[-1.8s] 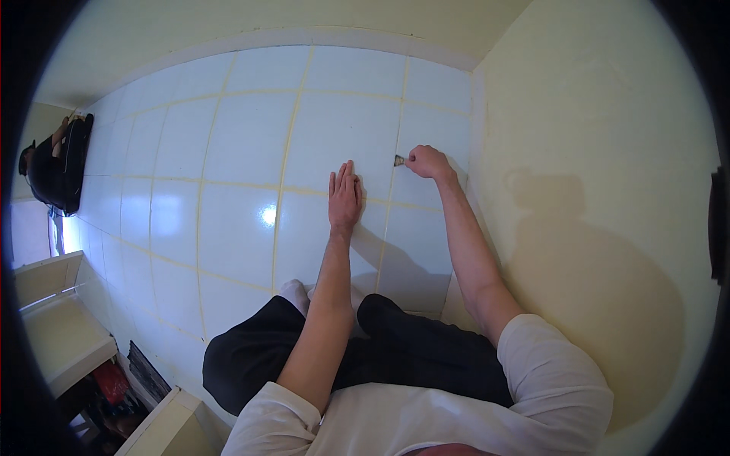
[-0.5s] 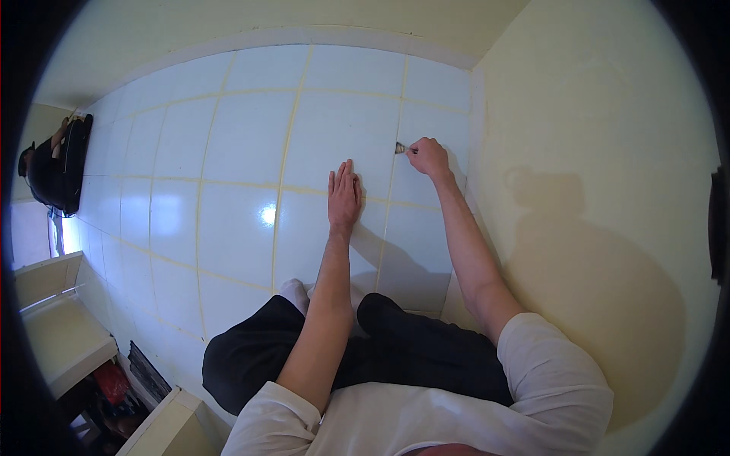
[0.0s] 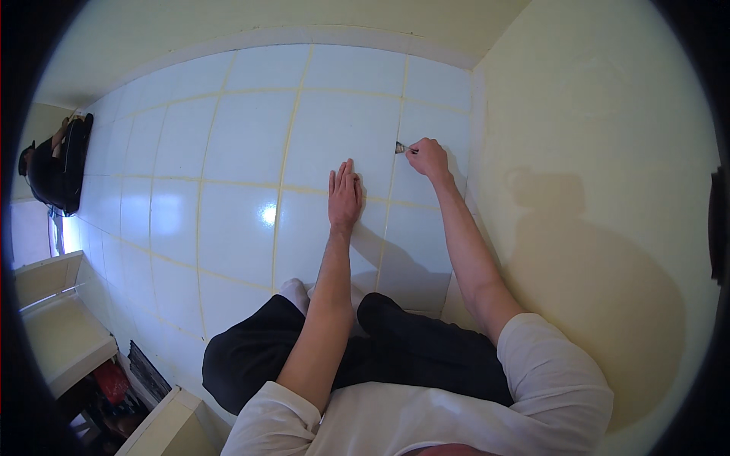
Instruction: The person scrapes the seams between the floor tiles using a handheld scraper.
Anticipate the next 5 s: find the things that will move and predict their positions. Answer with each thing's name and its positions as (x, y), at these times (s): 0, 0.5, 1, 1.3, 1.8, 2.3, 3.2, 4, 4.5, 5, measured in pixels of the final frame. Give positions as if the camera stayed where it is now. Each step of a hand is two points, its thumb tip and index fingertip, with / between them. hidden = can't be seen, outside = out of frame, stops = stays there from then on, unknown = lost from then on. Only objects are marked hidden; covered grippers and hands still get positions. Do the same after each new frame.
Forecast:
metal scraper with black handle: (406, 148) (405, 151) (402, 153) (409, 144) (423, 142) (417, 143) (403, 154) stops
left hand: (357, 181)/(355, 178) (356, 180)/(355, 177) (355, 183)/(354, 179) (357, 180)/(356, 174) (389, 181)/(379, 159) (406, 176)/(401, 152) unknown
right hand: (409, 155)/(410, 153) (408, 155)/(410, 154) (406, 156)/(411, 157) (407, 147)/(415, 156) (422, 143)/(419, 159) (421, 142)/(418, 154) (405, 158)/(408, 158) (405, 157)/(408, 155) (402, 152)/(408, 155) (397, 157)/(406, 165)

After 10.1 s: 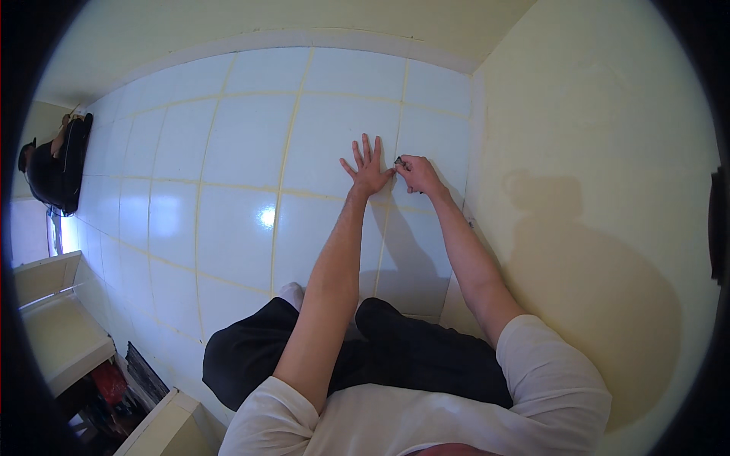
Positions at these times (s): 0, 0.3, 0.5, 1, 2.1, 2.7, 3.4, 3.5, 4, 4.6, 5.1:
right hand: (397, 167)/(401, 173) (398, 166)/(401, 173) (399, 163)/(402, 171) (399, 162)/(400, 168) (409, 161)/(408, 170) (396, 167)/(403, 172) (398, 160)/(403, 167) (396, 161)/(402, 167) (397, 159)/(402, 166) (403, 153)/(404, 165) (397, 154)/(403, 158)

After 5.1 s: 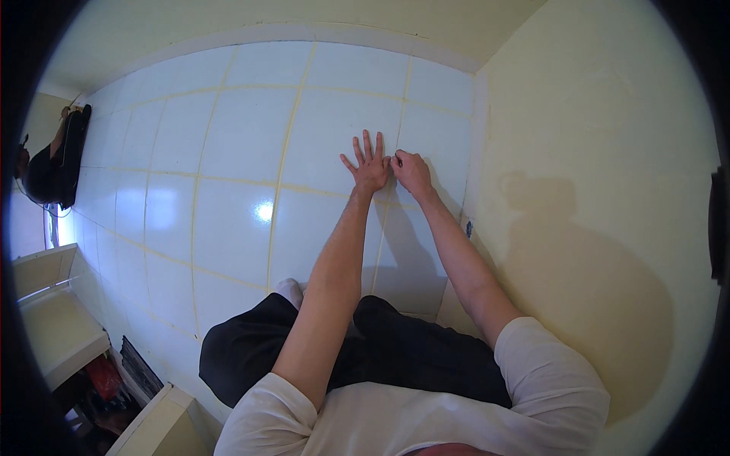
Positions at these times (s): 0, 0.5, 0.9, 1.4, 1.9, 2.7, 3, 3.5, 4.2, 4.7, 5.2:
metal scraper with black handle: (398, 161) (403, 173) (400, 181) (402, 172) (401, 177) (398, 166) (412, 168) (420, 181) (398, 179) (409, 180) (409, 181)
right hand: (394, 154)/(400, 159) (397, 161)/(402, 168) (389, 163)/(394, 163) (396, 161)/(401, 169) (391, 163)/(396, 164) (391, 165)/(397, 166) (399, 159)/(402, 165) (410, 164)/(411, 174) (397, 165)/(398, 175) stops

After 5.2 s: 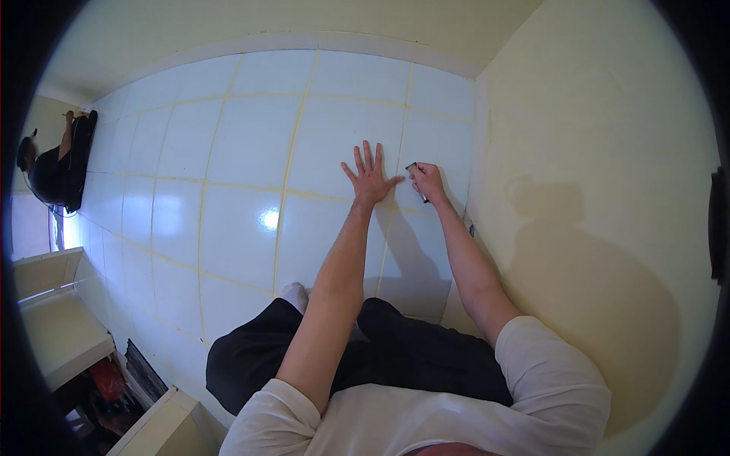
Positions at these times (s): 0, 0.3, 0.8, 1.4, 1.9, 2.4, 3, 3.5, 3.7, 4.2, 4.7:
left hand: (395, 176)/(373, 144) (382, 164)/(370, 141) (403, 197)/(373, 140) (395, 204)/(375, 140) (395, 205)/(375, 140) unknown
right hand: (406, 166)/(408, 176) (409, 165)/(410, 176) (402, 172)/(406, 181) (401, 178)/(409, 186) stops

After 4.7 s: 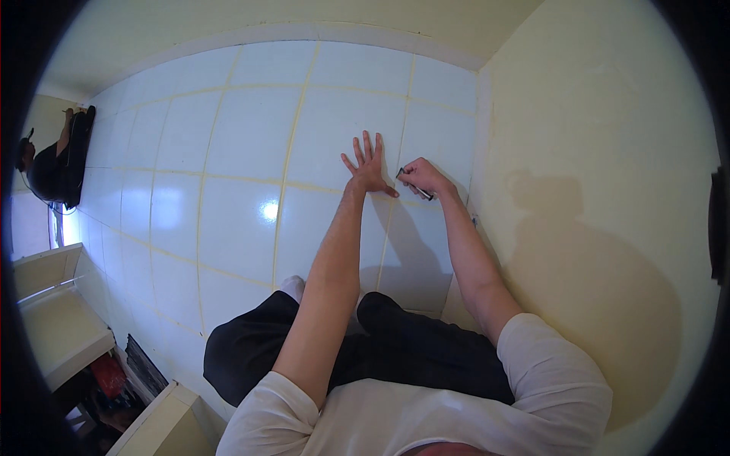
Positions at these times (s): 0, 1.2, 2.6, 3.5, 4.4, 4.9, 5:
right hand: (405, 175)/(411, 183) (404, 176)/(410, 184) (402, 174)/(409, 183) (413, 161)/(416, 173) (404, 175)/(408, 183) stops

